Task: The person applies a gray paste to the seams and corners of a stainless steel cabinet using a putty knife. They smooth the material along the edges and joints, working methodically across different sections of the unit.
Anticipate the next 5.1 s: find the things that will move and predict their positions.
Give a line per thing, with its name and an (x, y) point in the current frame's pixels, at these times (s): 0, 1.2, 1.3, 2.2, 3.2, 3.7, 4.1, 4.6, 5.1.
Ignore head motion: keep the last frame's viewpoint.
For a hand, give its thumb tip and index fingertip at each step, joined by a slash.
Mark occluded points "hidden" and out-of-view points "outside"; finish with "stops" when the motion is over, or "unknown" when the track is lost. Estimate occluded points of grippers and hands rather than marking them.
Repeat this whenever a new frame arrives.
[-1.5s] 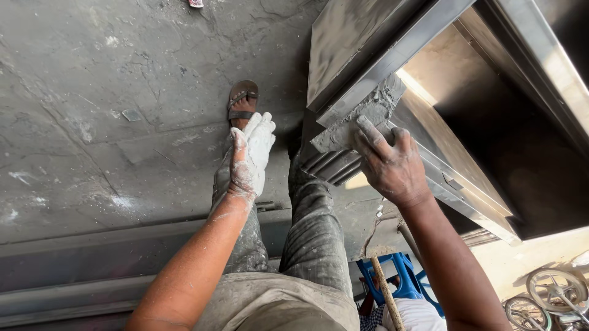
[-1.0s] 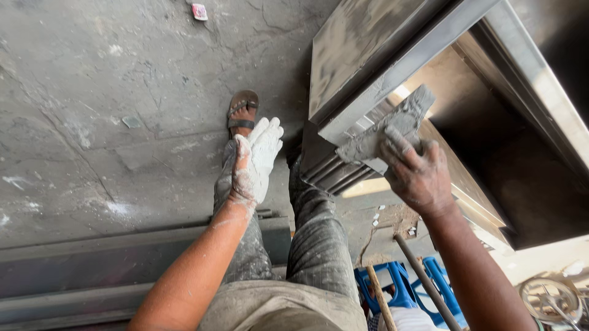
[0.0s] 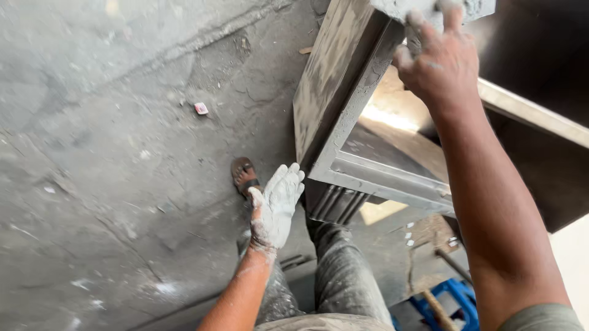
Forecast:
wide putty knife coated in gray paste: (431, 11) (391, 117) (355, 156) (347, 187) (333, 220) (352, 198) (295, 288) (344, 301) (462, 291)
left hand: (245, 180)/(287, 152) (201, 190)/(251, 168) (201, 192)/(251, 172) (234, 190)/(274, 183) (231, 193)/(270, 187) (224, 177)/(263, 169) (240, 156)/(273, 132) (391, 236)/(401, 202) (450, 204)/(446, 209)
right hand: (392, 45)/(404, 4) (373, 97)/(374, 90) (335, 161)/(348, 156) (319, 197)/(338, 174) (317, 235)/(337, 202) (342, 193)/(353, 181) (280, 305)/(307, 294) outside/(335, 320) (451, 326)/(474, 295)

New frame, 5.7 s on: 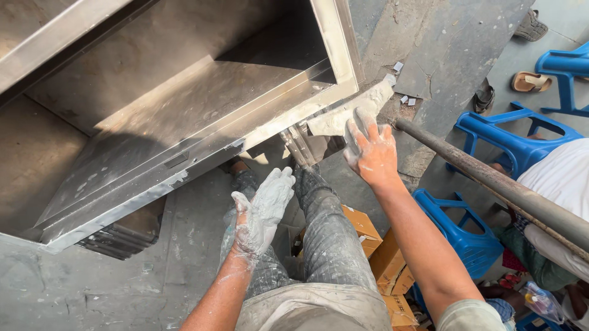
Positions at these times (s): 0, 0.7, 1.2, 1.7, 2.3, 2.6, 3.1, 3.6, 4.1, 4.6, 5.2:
wide putty knife coated in gray paste: (352, 117) (336, 112) (323, 132) (291, 132) (298, 125) (325, 146) (337, 131) (362, 124) (228, 145) (395, 180) (409, 79)
left hand: (231, 192)/(278, 170) (239, 203)/(281, 180) (223, 212)/(268, 189) (206, 222)/(253, 194) (211, 221)/(258, 195) (212, 214)/(261, 187) (231, 210)/(277, 186) (245, 207)/(288, 187) (246, 216)/(285, 204) (240, 158)/(296, 126) (189, 171)/(247, 112)
right hand: (341, 149)/(341, 111) (329, 148)/(324, 113) (311, 155)/(305, 121) (284, 156)/(273, 131) (292, 157)/(286, 128) (321, 180)/(315, 149) (335, 163)/(328, 131) (356, 154)/(353, 121) (227, 172)/(233, 149) (388, 214)/(382, 167) (433, 116)/(417, 96)

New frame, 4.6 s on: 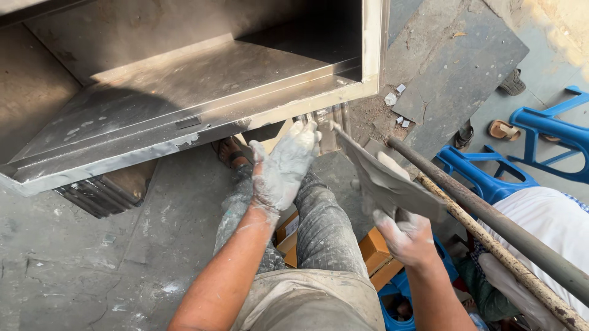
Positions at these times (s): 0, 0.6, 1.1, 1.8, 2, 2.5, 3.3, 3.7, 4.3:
wide putty knife coated in gray paste: (387, 184) (410, 101) (376, 74) (371, 58) (414, 42) (397, 3) (392, 21) (399, 143) (391, 96)
left hand: (246, 137)/(302, 120) (196, 137)/(264, 94) (286, 170)/(334, 134) (283, 178)/(324, 139) (286, 177)/(327, 137) (290, 170)/(329, 132) (282, 152)/(332, 120) (241, 167)/(290, 131) (241, 180)/(275, 142)
right hand: (375, 215)/(377, 170) (425, 138)/(415, 117) (393, 95)/(371, 82) (391, 80)/(370, 76) (431, 68)/(405, 59) (426, 30)/(395, 23) (381, 69)/(371, 31) (404, 163)/(392, 128) (385, 121)/(384, 110)

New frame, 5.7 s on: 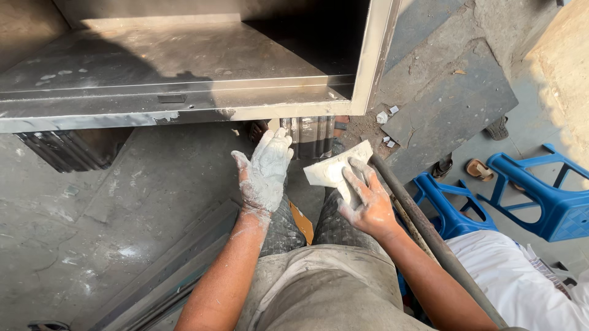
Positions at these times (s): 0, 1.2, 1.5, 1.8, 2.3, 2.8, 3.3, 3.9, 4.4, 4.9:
wide putty knife coated in gray paste: (341, 171) (269, 136) (323, 126) (359, 214) (419, 61) (400, 164) (225, 198) outside outside hidden
left hand: (229, 148)/(273, 126) (218, 161)/(258, 160) (217, 163)/(258, 158) (271, 130)/(333, 126) (206, 123)/(277, 106) (190, 178)/(255, 150) outside/(147, 222) unknown
right hand: (336, 199)/(340, 167) (271, 177)/(273, 140) (318, 165)/(326, 128) (361, 242)/(353, 218) (431, 81)/(420, 45) (398, 182)/(387, 147) (249, 237)/(223, 200) outside outside unknown

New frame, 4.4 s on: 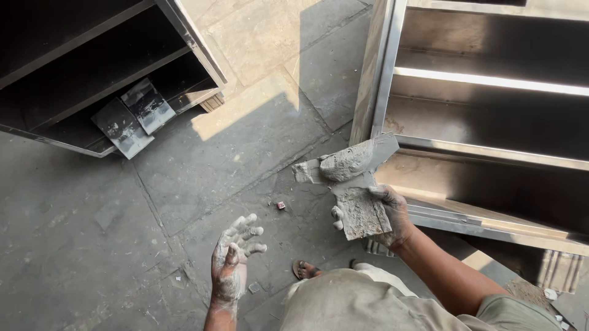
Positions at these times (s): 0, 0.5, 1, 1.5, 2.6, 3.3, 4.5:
wide putty knife coated in gray paste: (352, 177) (299, 78) (321, 56) (364, 24) (410, 61) (424, 51) (418, 54)
left hand: (232, 248)/(241, 217) (248, 56)/(313, 45) outside outside outside outside outside/(386, 4)
right hand: (374, 186)/(338, 179) (324, 111)/(304, 76) (348, 80)/(332, 60) (370, 34)/(366, 23) (393, 74)/(403, 52) (406, 66)/(418, 44) (403, 69)/(411, 47)

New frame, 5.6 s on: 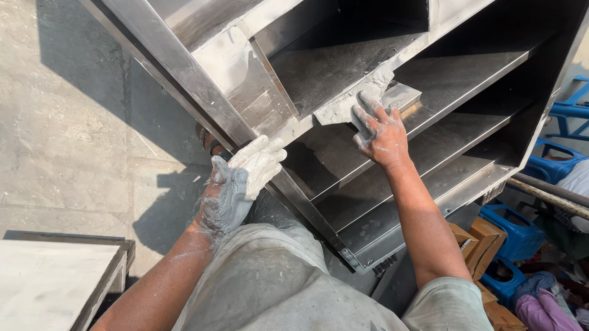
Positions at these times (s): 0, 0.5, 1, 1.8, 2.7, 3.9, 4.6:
wide putty knife coated in gray paste: (357, 102) (392, 121) (340, 127) (268, 64) (285, 75) (270, 67) (306, 65)
left hand: (215, 152)/(259, 146) (208, 157)/(263, 139) (154, 160)/(221, 131) outside/(136, 35) (60, 39)/(176, 49) outside/(154, 13) outside/(197, 15)
right hand: (352, 136)/(347, 99) (385, 141)/(392, 94) (328, 139)/(328, 122) (259, 117)/(249, 63) (275, 113)/(266, 58) (262, 117)/(251, 74) (299, 106)/(292, 54)

